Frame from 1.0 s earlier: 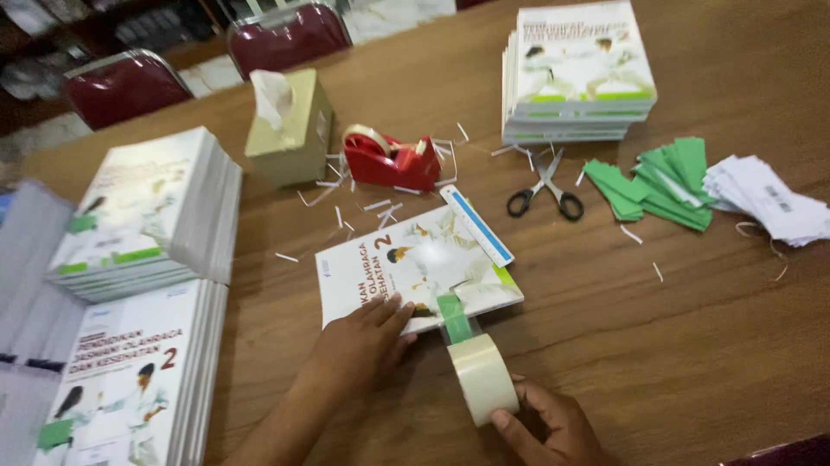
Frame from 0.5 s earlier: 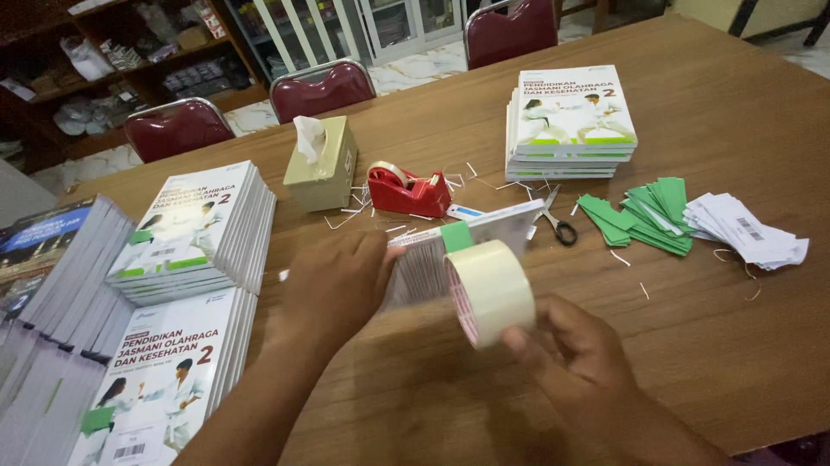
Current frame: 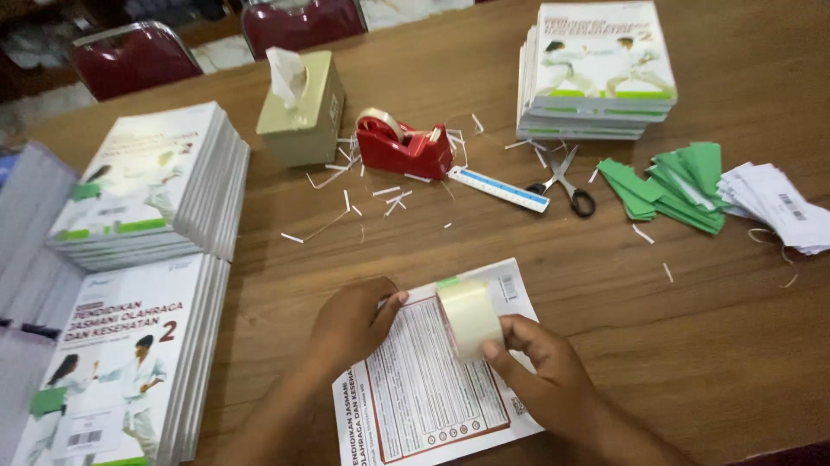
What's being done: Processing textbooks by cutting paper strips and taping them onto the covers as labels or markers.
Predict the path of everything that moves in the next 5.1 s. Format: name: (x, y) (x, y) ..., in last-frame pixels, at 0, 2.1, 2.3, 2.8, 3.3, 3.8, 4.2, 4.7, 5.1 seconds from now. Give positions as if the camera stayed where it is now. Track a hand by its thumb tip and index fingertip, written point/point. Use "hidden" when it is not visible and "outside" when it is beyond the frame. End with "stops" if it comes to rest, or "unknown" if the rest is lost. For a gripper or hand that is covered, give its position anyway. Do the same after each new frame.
white physical education textbook: (434, 375) (443, 339) (449, 347) (507, 372) (522, 349) (500, 274) stops
wide clear tape roll: (469, 320) hidden (458, 307) (449, 321) (474, 324) (485, 327) (482, 314) (476, 310) (452, 266)
black-handled scissors: (559, 180) (559, 180) (559, 180) (559, 180) (559, 180) (559, 180) (567, 159) (584, 145) (525, 214)
left hand: (401, 294)/(397, 303) (444, 353)/(452, 282) (438, 352)/(415, 285) (461, 457)/(427, 388) (478, 437)/(474, 395) (492, 363)/(492, 285) (477, 308)/(489, 290) (470, 311)/(478, 291) (469, 301)/(455, 236)

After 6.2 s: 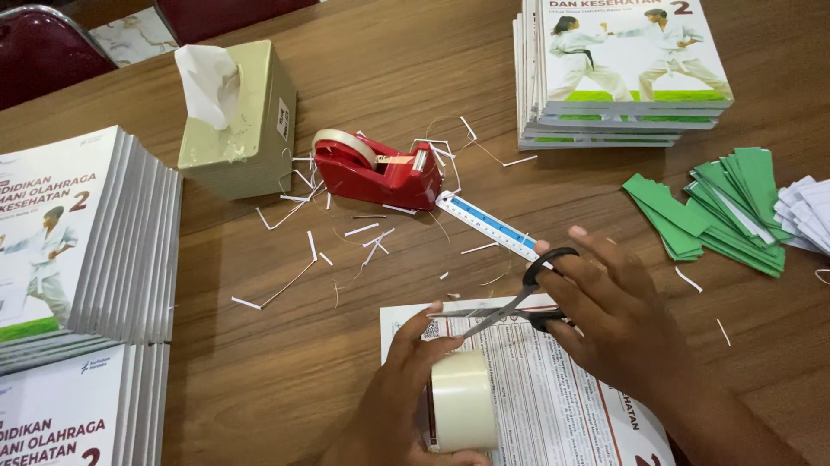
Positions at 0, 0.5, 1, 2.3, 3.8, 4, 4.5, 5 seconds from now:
wide clear tape roll: (460, 401) (461, 401) (462, 400) (463, 396) (470, 383) (468, 382) (465, 384) (474, 399)
black-handled scissors: (511, 308) (588, 239) (571, 322) (568, 254) (611, 462) (578, 451) (599, 314) (524, 310)
left hand: (490, 462)/(465, 348) (490, 465)/(386, 301) outside/(389, 297) (488, 464)/(459, 336) (485, 413)/(460, 338) (484, 412)/(460, 337) (483, 427)/(458, 341) (494, 454)/(472, 330)
right hand: (543, 320)/(536, 270) (613, 273)/(626, 249) (560, 338)/(567, 326) (588, 299)/(603, 265) outside/(657, 464) outside/(630, 449) (639, 370)/(640, 317) (557, 325)/(555, 274)

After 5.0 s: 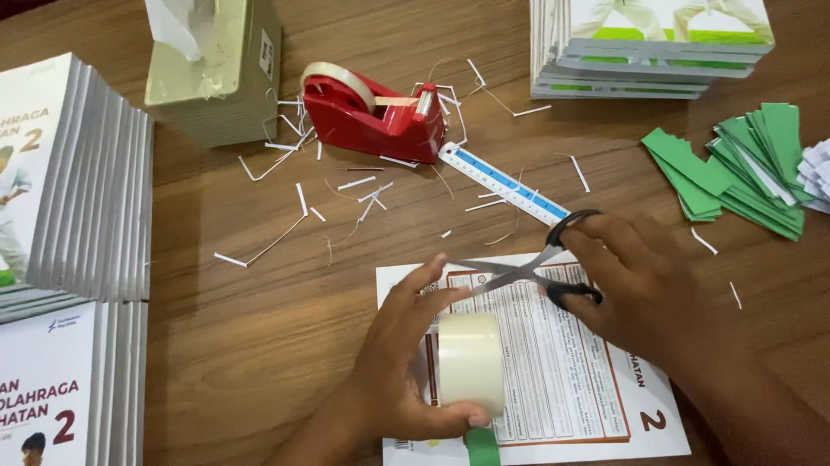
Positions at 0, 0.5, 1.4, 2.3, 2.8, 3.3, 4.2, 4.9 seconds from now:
wide clear tape roll: (468, 365) (465, 363) (469, 373) (467, 343) (469, 339) (470, 331) stops
black-handled scissors: (525, 272) (561, 236) (555, 243) (587, 419) (544, 403) (544, 401) (544, 400) (587, 385)
left hand: (488, 422)/(468, 292) (484, 419)/(431, 264) (487, 435)/(397, 255) (484, 375)/(469, 296) (486, 376)/(471, 290) (486, 370)/(470, 283) (483, 370)/(469, 283) (480, 375)/(461, 274)
right hand: (559, 288)/(561, 232) (583, 272)/(602, 216) (577, 275)/(601, 223) outside/(667, 425) (623, 432)/(605, 396) (614, 440)/(607, 395) (605, 447)/(622, 399) (626, 408)/(603, 375)

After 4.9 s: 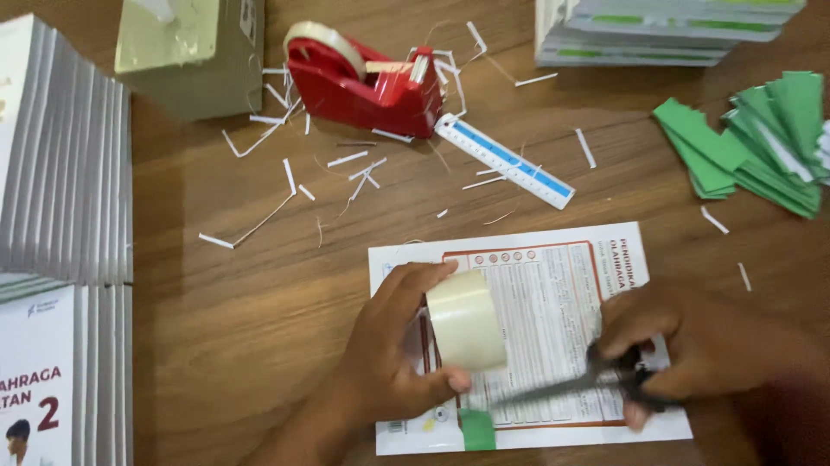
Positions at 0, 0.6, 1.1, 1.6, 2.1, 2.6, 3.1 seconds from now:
white physical education textbook: (521, 337) (521, 337) (521, 337) (518, 341) (516, 340) (516, 338) (501, 340)
wide clear tape roll: (464, 322) (480, 272) (515, 168) (500, 190) stops
black-handled scissors: (590, 381) (631, 159) (624, 176) (614, 199) stops
left hand: (476, 379)/(456, 268) (510, 319)/(462, 217) (535, 212)/(517, 116) outside/(453, 353) (424, 408)/(445, 367) (424, 407)/(441, 367) outside/(528, 420)
right hand: (631, 403)/(607, 368) (651, 204)/(666, 171) (650, 209)/(656, 180) outside/(522, 441) (499, 402)/(499, 386) (470, 437)/(504, 409) (570, 348)/(574, 364)

